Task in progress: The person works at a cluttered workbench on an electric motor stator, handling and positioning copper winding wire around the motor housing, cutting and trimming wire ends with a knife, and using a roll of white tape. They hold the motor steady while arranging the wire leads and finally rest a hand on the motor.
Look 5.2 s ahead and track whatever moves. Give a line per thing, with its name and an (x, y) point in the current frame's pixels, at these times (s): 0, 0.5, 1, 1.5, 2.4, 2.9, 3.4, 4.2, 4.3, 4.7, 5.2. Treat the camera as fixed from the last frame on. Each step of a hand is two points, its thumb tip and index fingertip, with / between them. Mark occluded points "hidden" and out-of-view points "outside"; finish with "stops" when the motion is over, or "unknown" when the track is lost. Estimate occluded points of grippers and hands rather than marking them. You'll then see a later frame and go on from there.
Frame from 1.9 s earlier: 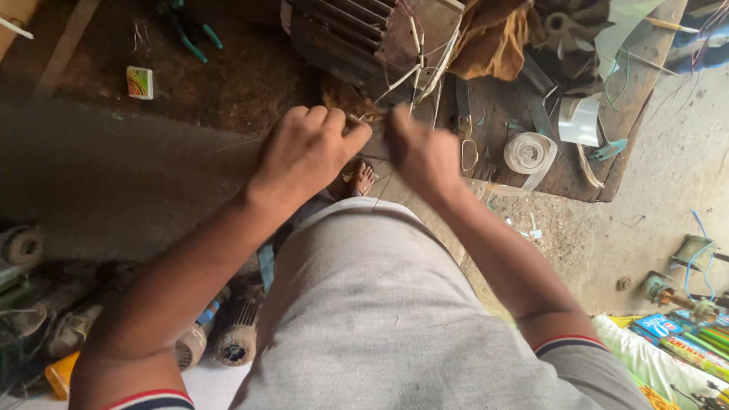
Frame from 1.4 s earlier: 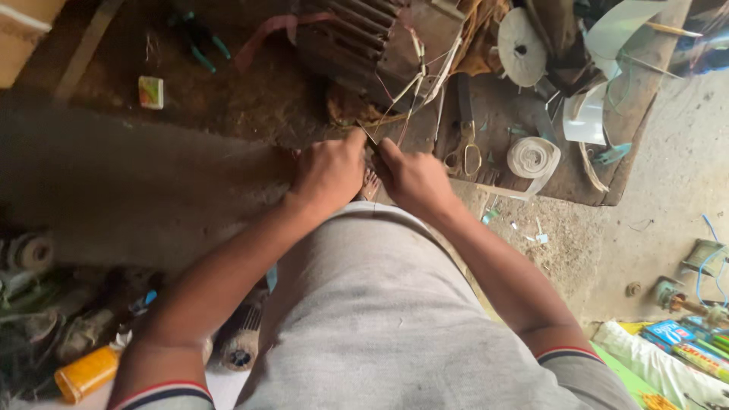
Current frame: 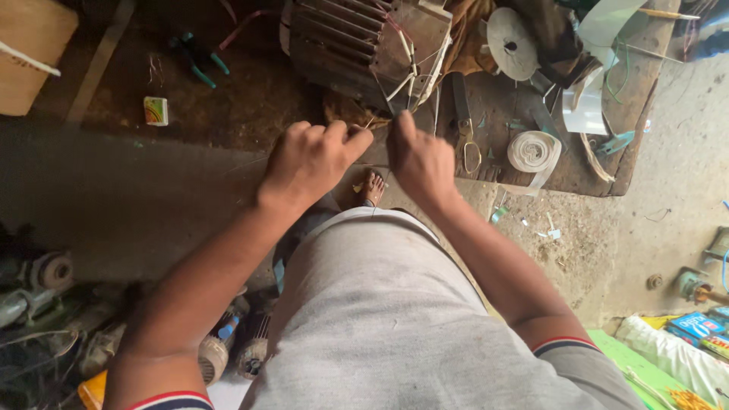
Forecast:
dark flat knife blade: (391, 110) (406, 122) (369, 141) (431, 85) (435, 110) (334, 116) (335, 136) (353, 117) (372, 109) (334, 127) (344, 117)
copper lead wire with white sleeve: (378, 112) (376, 102) (375, 112) (364, 89) (383, 81) (356, 93) (343, 98) (340, 112) (340, 110) (347, 109) (347, 99)
left hand: (345, 136)/(352, 137) (360, 134)/(368, 138) (342, 139)/(341, 140) (353, 133)/(358, 133) (370, 119)/(387, 98) (321, 131)/(317, 136) (303, 130)/(300, 133) (296, 123)/(309, 117) (297, 119)/(311, 113) (302, 126)/(307, 124) (300, 113)/(310, 116)
right hand: (387, 134)/(400, 135) (400, 134)/(404, 131) (382, 144)/(393, 140) (416, 125)/(422, 124) (427, 135)/(425, 143) (361, 129)/(367, 125) (348, 137)/(357, 130) (342, 129)/(353, 125) (352, 126)/(364, 127) (339, 133)/(345, 120) (349, 129)/(358, 130)

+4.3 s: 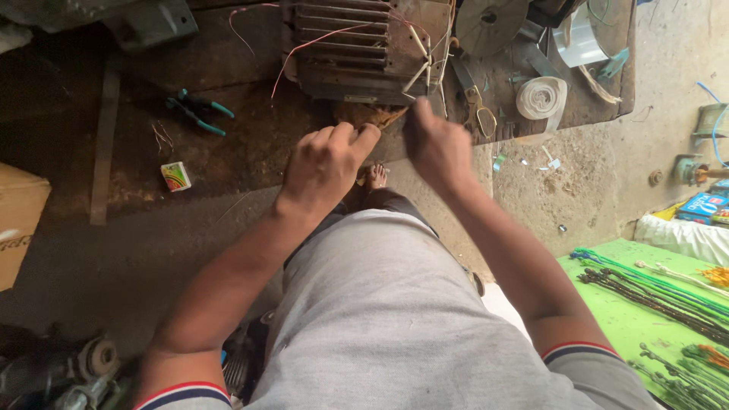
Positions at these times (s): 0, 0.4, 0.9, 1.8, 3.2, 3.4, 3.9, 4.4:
dark flat knife blade: (412, 105) (384, 134) (394, 121) (391, 138) (389, 132) (394, 148) (461, 77) (390, 135)
copper lead wire with white sleeve: (394, 116) (398, 113) (394, 104) (406, 96) (393, 108) (398, 102) (388, 70) (402, 106)
left hand: (355, 138)/(367, 128) (360, 142)/(364, 139) (352, 131)/(362, 131) (373, 154)/(369, 146) (375, 138)/(377, 135) (379, 146)/(380, 143) (387, 79)/(376, 79) (384, 147)/(383, 144)
right hand: (396, 128)/(409, 124) (389, 138)/(392, 123) (402, 131)/(411, 129) (396, 147)/(406, 140) (401, 133)/(404, 116) (399, 141)/(405, 128) (463, 101)/(465, 102) (399, 134)/(406, 121)

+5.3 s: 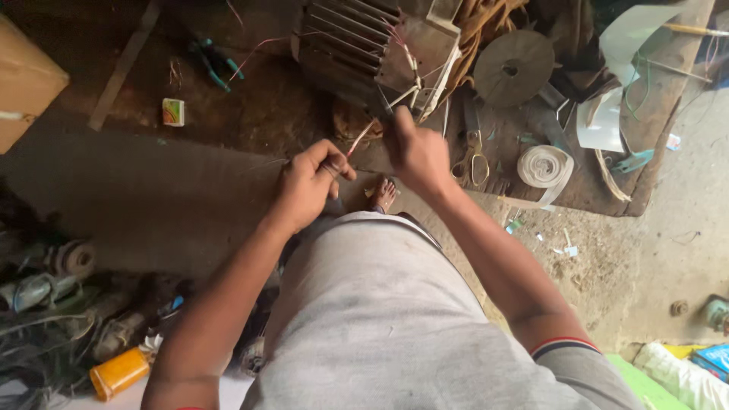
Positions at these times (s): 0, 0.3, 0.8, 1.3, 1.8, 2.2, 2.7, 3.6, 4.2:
dark flat knife blade: (385, 107) (408, 132) (454, 140) (445, 137) (395, 124) (400, 172) (385, 192) (384, 192) (364, 147)
copper lead wire with white sleeve: (367, 131) (374, 120) (409, 111) (418, 110) (384, 131) (383, 136) (400, 136) (402, 116) (378, 128)
left hand: (341, 157)/(342, 164) (323, 170)/(316, 152) (409, 139)/(398, 123) (373, 46)/(356, 25) (348, 161)/(361, 151) (349, 169)/(359, 156) (384, 141)/(381, 136) (379, 130)/(391, 132) (327, 154)/(334, 156)
right hand: (376, 148)/(384, 142) (399, 154)/(404, 147) (444, 139)/(432, 140) (437, 151)/(430, 150) (379, 134)/(374, 123) (378, 155)/(397, 128) (391, 178)/(385, 146) (370, 196)/(383, 170) (374, 162)/(382, 159)

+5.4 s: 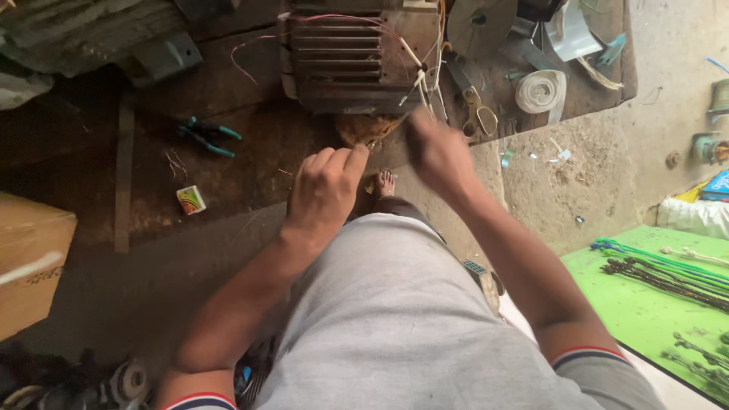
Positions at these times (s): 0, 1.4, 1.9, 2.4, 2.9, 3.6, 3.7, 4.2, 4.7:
dark flat knife blade: (410, 123) (466, 85) stops
smartphone: hidden hidden (504, 204) (554, 191) (568, 174) (536, 219) (533, 219) (525, 222) (504, 217)
left hand: (353, 163)/(362, 146) (365, 170)/(362, 166) (378, 173)/(374, 170) (379, 181)/(374, 178) stops
right hand: (397, 141)/(401, 139) (479, 219)/(470, 206) (525, 210)/(514, 197) (597, 184)/(580, 181) (610, 177)/(595, 172) (563, 220)/(556, 210) (560, 224)/(553, 213) (551, 235)/(542, 224) (498, 217)/(491, 207)

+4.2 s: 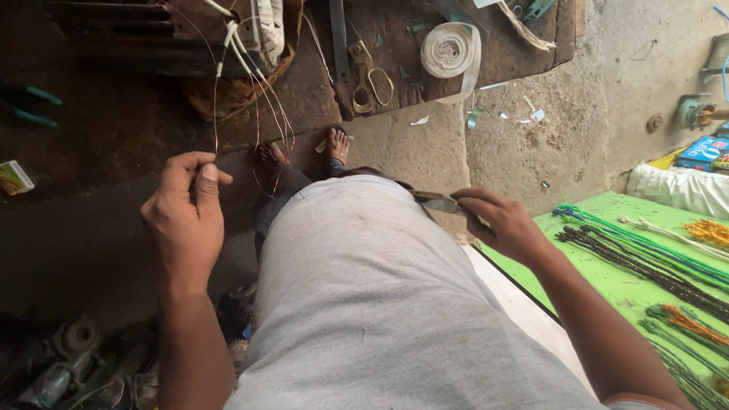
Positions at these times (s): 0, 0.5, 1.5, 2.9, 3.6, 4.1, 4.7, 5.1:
dark flat knife blade: (338, 41) (338, 41) (338, 41) (250, 53) (245, 119) (245, 123) (277, 71) (255, 16)
copper lead wire with white sleeve: (215, 105) (215, 101) (215, 92) (180, 79) (231, 83) (200, 87) (210, 92) (176, 69)
smartphone: (440, 203) (423, 194) hidden hidden hidden hidden hidden hidden
left hand: (212, 164)/(207, 158) (207, 163)/(203, 159) (227, 154)/(210, 142) (180, 134)/(183, 122) (216, 148)/(226, 143) (170, 138)/(180, 122) (180, 148)/(191, 136) (189, 124)/(190, 117)
right hand: (466, 218)/(457, 205) (415, 194)/(411, 182) (345, 34)/(364, 17) (247, 115)/(249, 99) (247, 138)/(258, 129) (254, 127)/(262, 117) (256, 125)/(264, 112) (262, 82)/(273, 76)

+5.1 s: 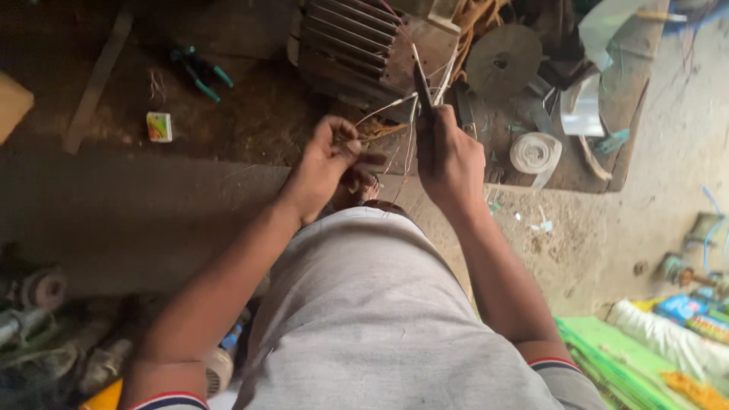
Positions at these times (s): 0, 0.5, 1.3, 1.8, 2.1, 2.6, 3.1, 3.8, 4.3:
dark flat knife blade: (424, 96) (404, 117) (411, 132) (400, 137) (403, 118) (385, 152) (373, 165) (380, 150) (366, 150)
copper lead wire with white sleeve: (374, 113) (385, 131) (389, 129) (383, 135) (381, 132) (386, 127) (384, 132) (388, 125) (387, 132)
left hand: (362, 149)/(364, 145) (359, 161)/(365, 154) (362, 167)/(367, 158) (350, 166)/(362, 150) (350, 167)/(358, 154) (352, 156)/(363, 149) (348, 163)/(358, 152) (354, 159)/(362, 154) (363, 174)/(367, 167)
right hand: (416, 138)/(423, 137) (395, 147)/(405, 142) (407, 152)/(414, 147) (386, 157)/(396, 154) (392, 152)/(398, 148) (403, 148)/(410, 140) (379, 163)/(390, 155) (401, 157)/(396, 135) (382, 175)/(382, 161)

